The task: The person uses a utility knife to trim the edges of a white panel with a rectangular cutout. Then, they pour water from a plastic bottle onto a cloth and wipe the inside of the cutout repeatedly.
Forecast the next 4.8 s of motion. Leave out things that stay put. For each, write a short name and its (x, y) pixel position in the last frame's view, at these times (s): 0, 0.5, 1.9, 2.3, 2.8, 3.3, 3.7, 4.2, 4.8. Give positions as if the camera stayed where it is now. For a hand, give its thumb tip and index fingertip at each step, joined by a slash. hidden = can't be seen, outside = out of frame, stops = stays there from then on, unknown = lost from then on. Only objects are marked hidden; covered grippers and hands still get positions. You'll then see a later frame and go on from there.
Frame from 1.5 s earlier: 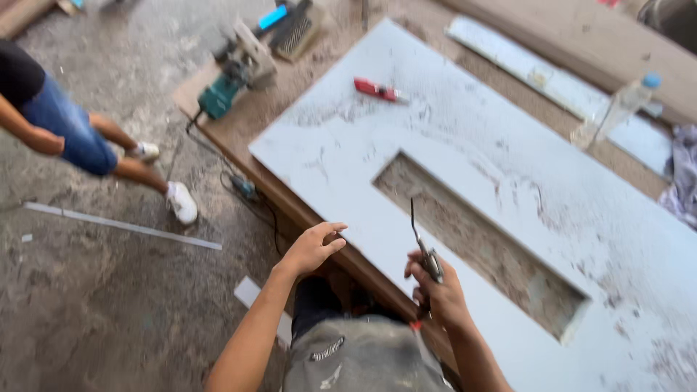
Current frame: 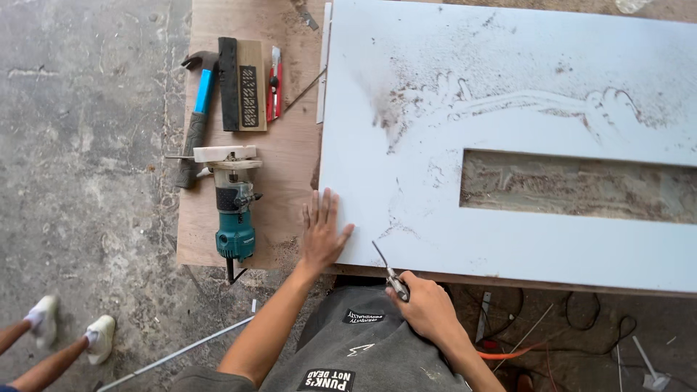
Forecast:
air blow gun with orange hose: (397, 285) (464, 286) outside outside outside outside outside outside outside
left hand: (354, 224)/(334, 193) (397, 237)/(391, 204) (569, 239)/(564, 217) (627, 279)/(636, 252) outside outside outside outside outside
right hand: (387, 287)/(402, 293) (447, 289)/(454, 302) outside outside outside outside outside outside outside

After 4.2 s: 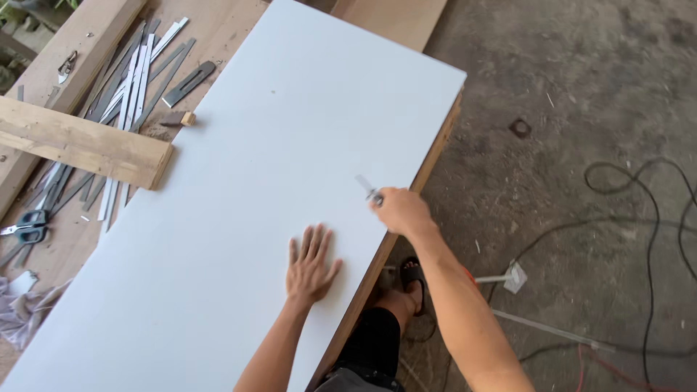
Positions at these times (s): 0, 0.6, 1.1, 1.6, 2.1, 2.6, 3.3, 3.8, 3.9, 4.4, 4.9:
air blow gun with orange hose: (376, 198) (403, 128) (452, 100) (398, 173) (377, 305) outside outside outside outside outside outside
left hand: (341, 261)/(331, 230) (239, 174)/(207, 182) (364, 150)/(344, 140) (378, 275)/(383, 274) (462, 372)/(473, 364) outside outside outside outside outside outside
right hand: (370, 209)/(375, 207) (396, 137)/(406, 144) (453, 111)/(468, 108) (403, 176)/(407, 169) (382, 320)/(379, 300) outside outside outside outside outside outside

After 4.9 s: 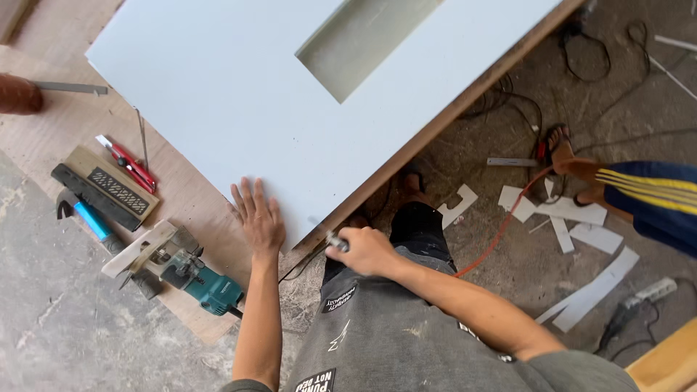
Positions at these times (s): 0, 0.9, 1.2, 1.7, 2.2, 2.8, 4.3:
air blow gun with orange hose: (337, 242) (371, 254) (435, 212) (476, 159) (483, 149) (529, 116) (661, 88)
left hand: (273, 199)/(259, 180) (316, 209)/(310, 183) (363, 197)/(364, 168) (388, 149)/(388, 119) (394, 126)/(387, 95) (470, 114)/(467, 85) outside
right hand: (324, 252)/(340, 249) (363, 258)/(371, 256) (422, 214)/(425, 218) (460, 160)/(459, 167) (468, 155)/(472, 157) (515, 115)/(507, 128) (664, 61)/(657, 80)

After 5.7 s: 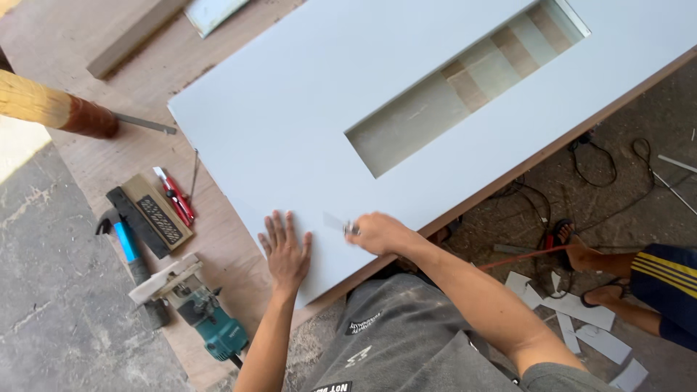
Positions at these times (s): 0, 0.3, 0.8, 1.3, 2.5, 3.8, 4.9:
air blow gun with orange hose: (352, 229) (316, 229) (443, 116) (464, 267) outside outside hidden
left hand: (309, 233)/(289, 212) (264, 179)/(248, 164) (263, 153)/(242, 137) (309, 162)/(289, 143) (599, 47)/(568, 32) outside/(695, 3) outside
right hand: (345, 240)/(357, 246) (315, 239)/(335, 245) (425, 112)/(429, 129) (450, 273)/(456, 267) outside outside outside

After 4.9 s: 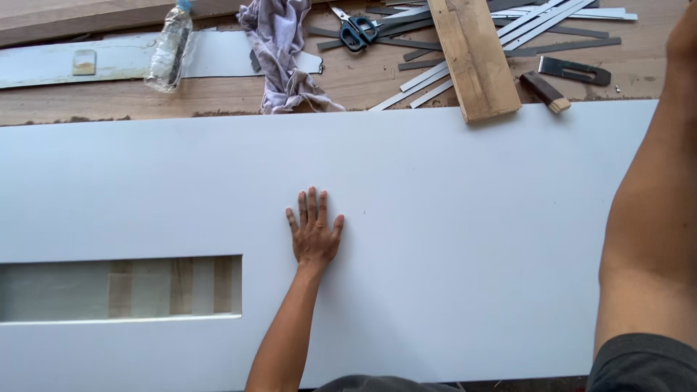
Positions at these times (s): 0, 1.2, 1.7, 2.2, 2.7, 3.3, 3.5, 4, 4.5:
air blow gun with orange hose: hidden (559, 92) (562, 111) stops
pale lilac cloth: (281, 54) (281, 54) (281, 54) (281, 54) (301, 52) (432, 255) (424, 261) (459, 350) outside
clear plastic bottle with blue cap: (170, 47) (170, 47) (170, 47) (170, 47) (170, 47) (176, 74) (216, 202) (229, 362) (141, 381)
left hand: (340, 216)/(323, 190) (337, 206)/(321, 180) (345, 152)/(327, 132) (344, 145)/(326, 125) (272, 103)/(252, 98) (195, 108)/(173, 88) (248, 219)/(225, 191) (261, 376)/(244, 345) (170, 390)/(160, 358)
right hand: (651, 2)/(660, 10) (542, 100)/(564, 87) (399, 105)/(414, 87) (359, 112)/(372, 101) (306, 95)/(314, 97) (475, 193)/(475, 181) (473, 245)/(472, 210) (563, 309)/(550, 327) outside

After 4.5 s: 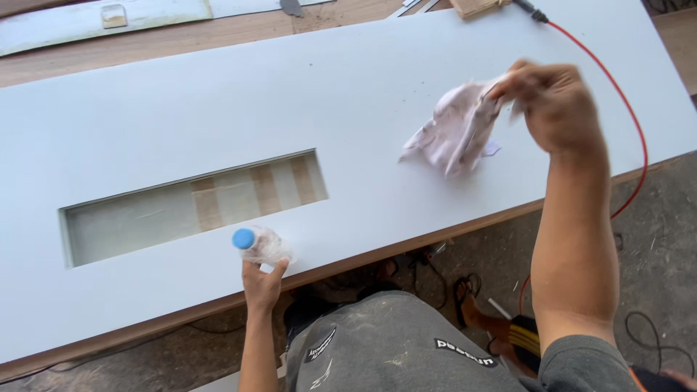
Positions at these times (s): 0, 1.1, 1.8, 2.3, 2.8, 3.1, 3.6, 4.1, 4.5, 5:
pale lilac cloth: (460, 125) (496, 160) (432, 225) (450, 173) (427, 258) (370, 267) (277, 320) (302, 270) (275, 239) (268, 231)
clear plastic bottle with blue cap: (262, 246) (239, 246) (239, 246) (239, 246) (239, 246) (239, 246) (239, 246) (239, 246) (218, 231) (199, 225)
left hand: (286, 254)/(266, 235) (375, 195)/(360, 177) (450, 155)/(454, 163) (534, 168)/(534, 168) (363, 206)/(366, 213) (343, 238)/(332, 243) (270, 275)/(256, 288) (252, 261)/(223, 218) (240, 241)/(230, 204) (226, 228)/(220, 196)
right hand: (509, 72)/(498, 88) (570, 137)/(582, 109) (397, 245)/(402, 242) (483, 230)/(496, 186) (404, 237)/(393, 230) (355, 232)/(352, 234) (279, 295)/(272, 278) (313, 233)/(313, 222) (273, 202)/(276, 195) (274, 192)/(269, 188)

